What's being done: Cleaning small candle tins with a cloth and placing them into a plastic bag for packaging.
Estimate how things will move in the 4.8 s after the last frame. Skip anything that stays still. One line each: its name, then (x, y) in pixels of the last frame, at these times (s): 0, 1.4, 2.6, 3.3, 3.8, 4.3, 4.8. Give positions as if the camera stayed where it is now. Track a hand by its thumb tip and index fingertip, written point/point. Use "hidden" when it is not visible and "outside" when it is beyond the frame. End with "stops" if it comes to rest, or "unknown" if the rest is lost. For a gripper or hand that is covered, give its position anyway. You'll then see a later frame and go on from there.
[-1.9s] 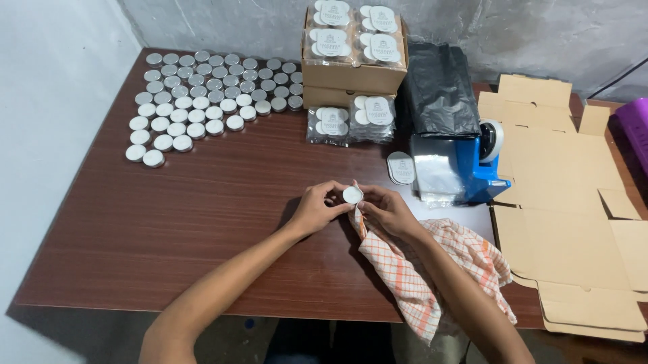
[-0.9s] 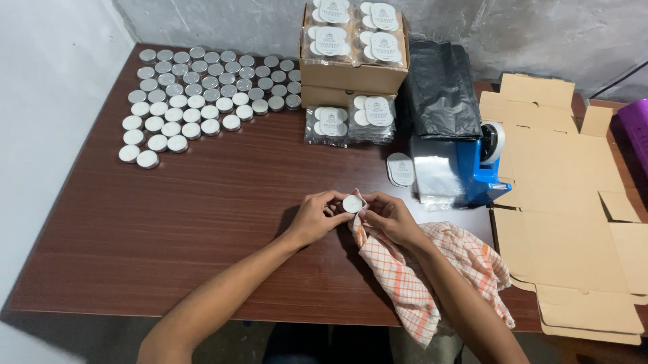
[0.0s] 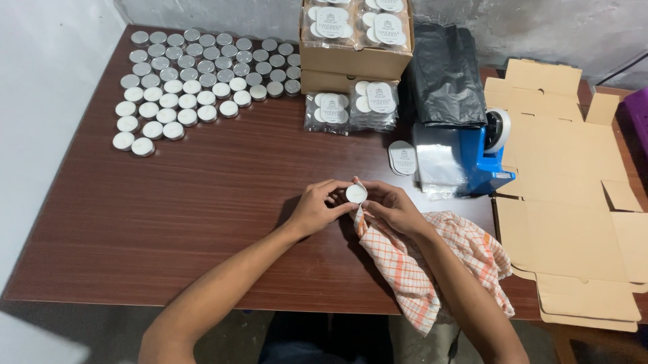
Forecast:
right hand: (361, 203)/(354, 180) (362, 203)/(359, 191) (359, 206)/(354, 186) (363, 207)/(359, 193) (362, 205)/(357, 189) (366, 204)/(364, 198) (362, 206)/(357, 184)

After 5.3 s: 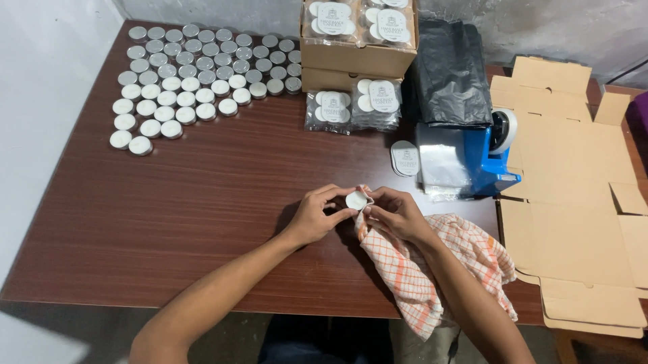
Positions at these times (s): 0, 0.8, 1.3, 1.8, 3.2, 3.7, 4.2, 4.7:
white tealight candle: (356, 200) (356, 200) (358, 195) (355, 198) (355, 199) (337, 161) (333, 156) (333, 156)
left hand: (357, 211)/(356, 191) (357, 210)/(358, 186) (354, 204)/(352, 184) (356, 208)/(354, 186) (359, 210)/(352, 190) (340, 172)/(331, 156) (336, 169)/(316, 141) (153, 156)/(125, 158)
right hand: (366, 211)/(361, 201) (366, 209)/(361, 192) (366, 204)/(361, 187) (367, 208)/(363, 198) (365, 207)/(357, 195) (371, 196)/(368, 189) (368, 198)/(364, 190) (365, 198)/(363, 191)

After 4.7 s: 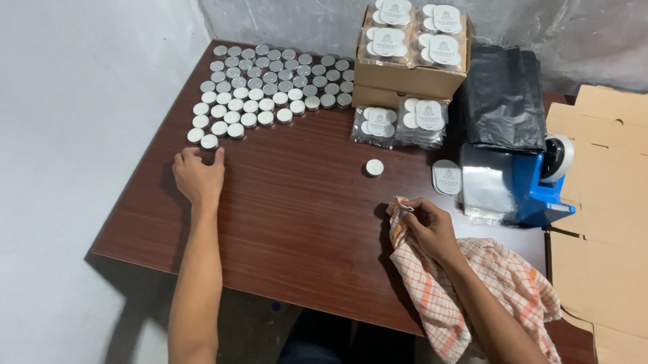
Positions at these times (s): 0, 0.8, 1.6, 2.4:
white tealight candle: (209, 143) (292, 153) (395, 198) (399, 208)
left hand: (220, 153)/(198, 152) (298, 164)/(287, 151) (395, 210)/(392, 190) (397, 219)/(400, 197)
right hand: (402, 212)/(401, 206) (411, 207)/(405, 194) (408, 211)/(402, 190) (408, 215)/(399, 191)

